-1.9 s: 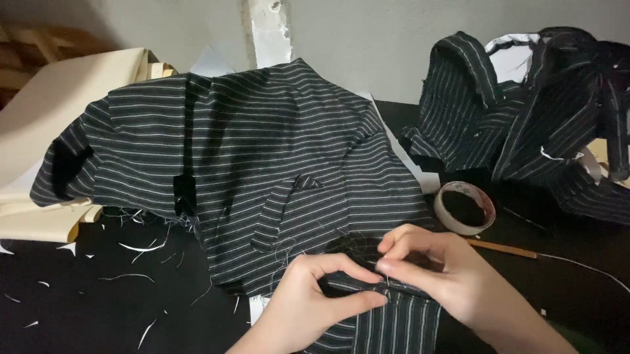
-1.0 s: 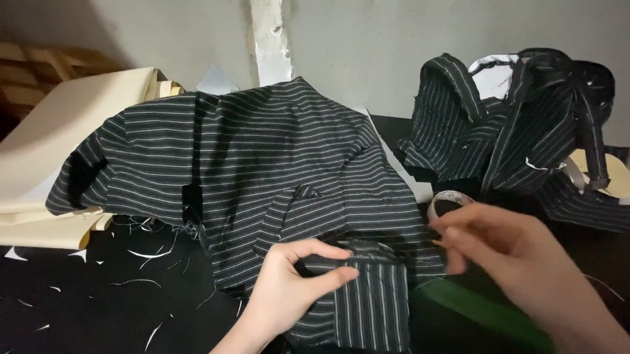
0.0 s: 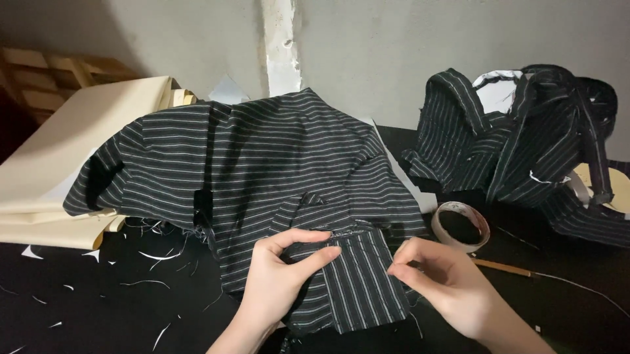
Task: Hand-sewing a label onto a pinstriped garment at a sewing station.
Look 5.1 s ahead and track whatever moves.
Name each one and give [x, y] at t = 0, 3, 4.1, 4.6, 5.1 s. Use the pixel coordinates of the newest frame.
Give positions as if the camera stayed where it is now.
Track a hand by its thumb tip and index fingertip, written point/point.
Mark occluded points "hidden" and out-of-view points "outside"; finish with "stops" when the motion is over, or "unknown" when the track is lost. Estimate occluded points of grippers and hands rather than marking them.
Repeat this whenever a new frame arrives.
sewing needle with thread: [390, 265] hidden [371, 272] stops
left hand: [338, 250]/[334, 237] [360, 277]/[360, 261] [360, 271]/[353, 258] [359, 269]/[350, 257] [362, 271]/[356, 257]

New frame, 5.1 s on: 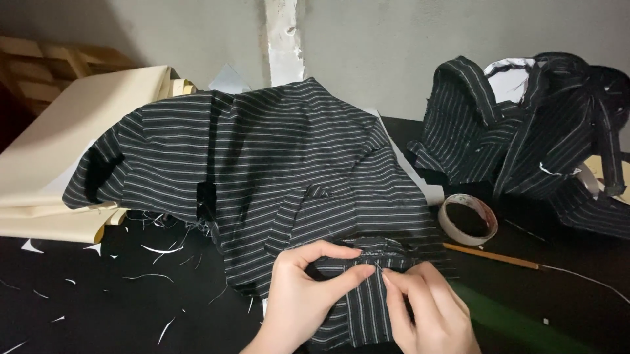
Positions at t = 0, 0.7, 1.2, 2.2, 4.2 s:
left hand: [371, 269]/[364, 255] [371, 268]/[366, 257] [375, 278]/[374, 265] [379, 285]/[376, 271] [375, 283]/[373, 268]
right hand: [387, 281]/[387, 280] [382, 280]/[382, 272] [384, 292]/[400, 274] [458, 261]/[447, 271] unknown

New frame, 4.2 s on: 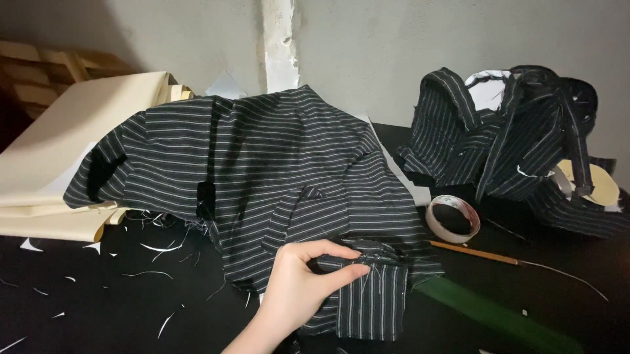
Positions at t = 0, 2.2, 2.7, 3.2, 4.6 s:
left hand: [365, 270]/[363, 256] [347, 247]/[340, 236] [359, 257]/[346, 238] [355, 253]/[348, 240] [359, 258]/[355, 245]

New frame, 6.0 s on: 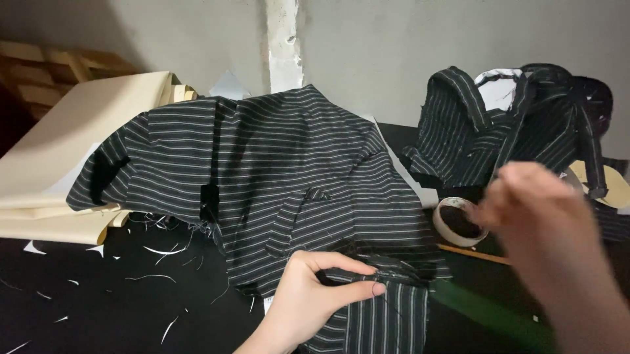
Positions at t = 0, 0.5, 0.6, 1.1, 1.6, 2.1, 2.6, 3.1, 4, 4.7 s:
sewing needle with thread: hidden hidden hidden hidden [393, 279] [391, 275] [391, 271] [380, 263] hidden [408, 288]
left hand: [383, 288]/[381, 271] [381, 285]/[378, 269] [384, 289]/[382, 271] [377, 283]/[369, 262] [377, 281]/[369, 259] [377, 278]/[370, 259] [378, 280]/[373, 262] [373, 274]/[369, 259] [385, 297]/[382, 278] [384, 293]/[381, 275]

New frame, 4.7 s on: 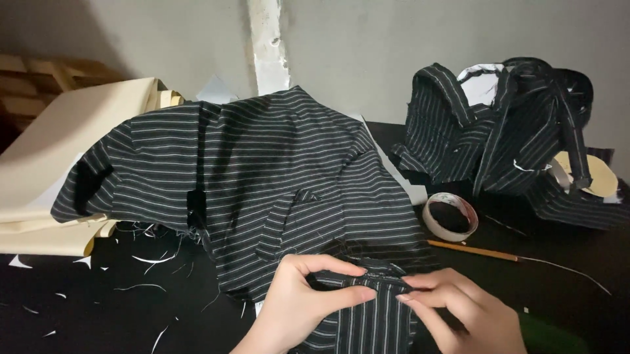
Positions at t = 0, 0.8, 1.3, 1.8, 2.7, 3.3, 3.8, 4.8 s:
sewing needle with thread: [399, 285] hidden hidden hidden [393, 282] [394, 281] [378, 262] hidden
left hand: [374, 292]/[372, 273] [371, 287]/[367, 269] [372, 289]/[369, 269] [371, 289]/[361, 265] [375, 290]/[365, 267] [374, 289]/[368, 268] [369, 282]/[364, 262] [378, 299]/[376, 274]
right hand: [407, 300]/[403, 298] [554, 339]/[511, 311] unknown

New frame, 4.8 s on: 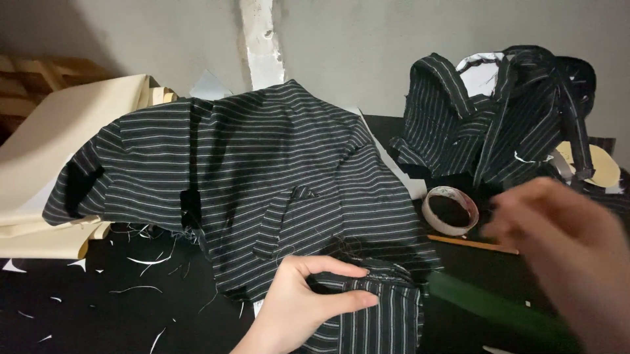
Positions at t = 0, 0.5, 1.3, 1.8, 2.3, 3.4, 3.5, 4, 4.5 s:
sewing needle with thread: hidden hidden [410, 297] [397, 288] [397, 285] [398, 288] [398, 288] [400, 290] [390, 279]
right hand: [504, 205]/[493, 218] [571, 149]/[564, 151] [428, 309]/[415, 298] [407, 293]/[401, 302] [404, 293]/[398, 300] [407, 292]/[397, 294] [409, 292]/[398, 294] [413, 294]/[403, 296] [396, 293]/[393, 288]

